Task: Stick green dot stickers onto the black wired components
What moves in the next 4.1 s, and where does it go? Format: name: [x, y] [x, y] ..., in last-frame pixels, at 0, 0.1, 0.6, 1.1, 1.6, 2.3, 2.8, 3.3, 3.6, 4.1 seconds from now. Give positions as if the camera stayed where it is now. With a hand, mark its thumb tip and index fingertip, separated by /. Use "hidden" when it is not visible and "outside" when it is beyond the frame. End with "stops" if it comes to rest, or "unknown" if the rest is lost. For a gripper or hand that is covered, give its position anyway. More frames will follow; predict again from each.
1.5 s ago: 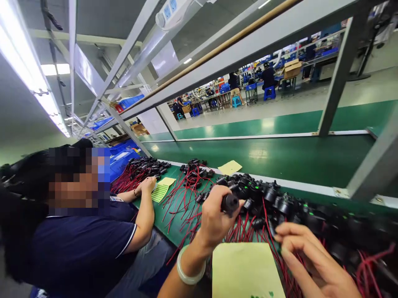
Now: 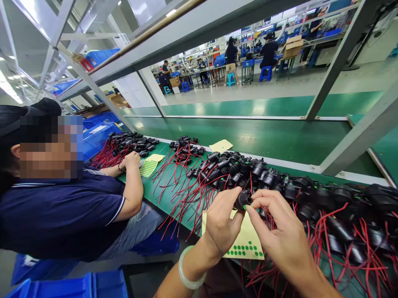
black component with red wires: [243, 200] [243, 200] [244, 203] [244, 205] [189, 161] [221, 165] hidden hidden hidden hidden
green dot sticker: [245, 207] [245, 207] [246, 209] [249, 209] [194, 160] hidden hidden hidden hidden hidden
yellow sheet of green dot stickers: [235, 236] [235, 236] [235, 236] [235, 236] [235, 236] [235, 236] [230, 229] stops
left hand: [239, 205]/[246, 192] [238, 205]/[246, 191] [240, 208]/[246, 193] [242, 210]/[246, 194] [198, 164]/[191, 149] [226, 168]/[223, 160] [249, 262]/[243, 230] [238, 266]/[240, 272] [227, 251]/[228, 259] [234, 252]/[236, 254]
right hand: [252, 207]/[252, 211] [252, 207]/[253, 210] [253, 216]/[246, 210] [256, 215]/[253, 212] [265, 218]/[264, 218] [262, 229]/[261, 232] [257, 247]/[249, 240] [253, 246]/[242, 235] [241, 250]/[233, 243] [236, 249]/[232, 250]

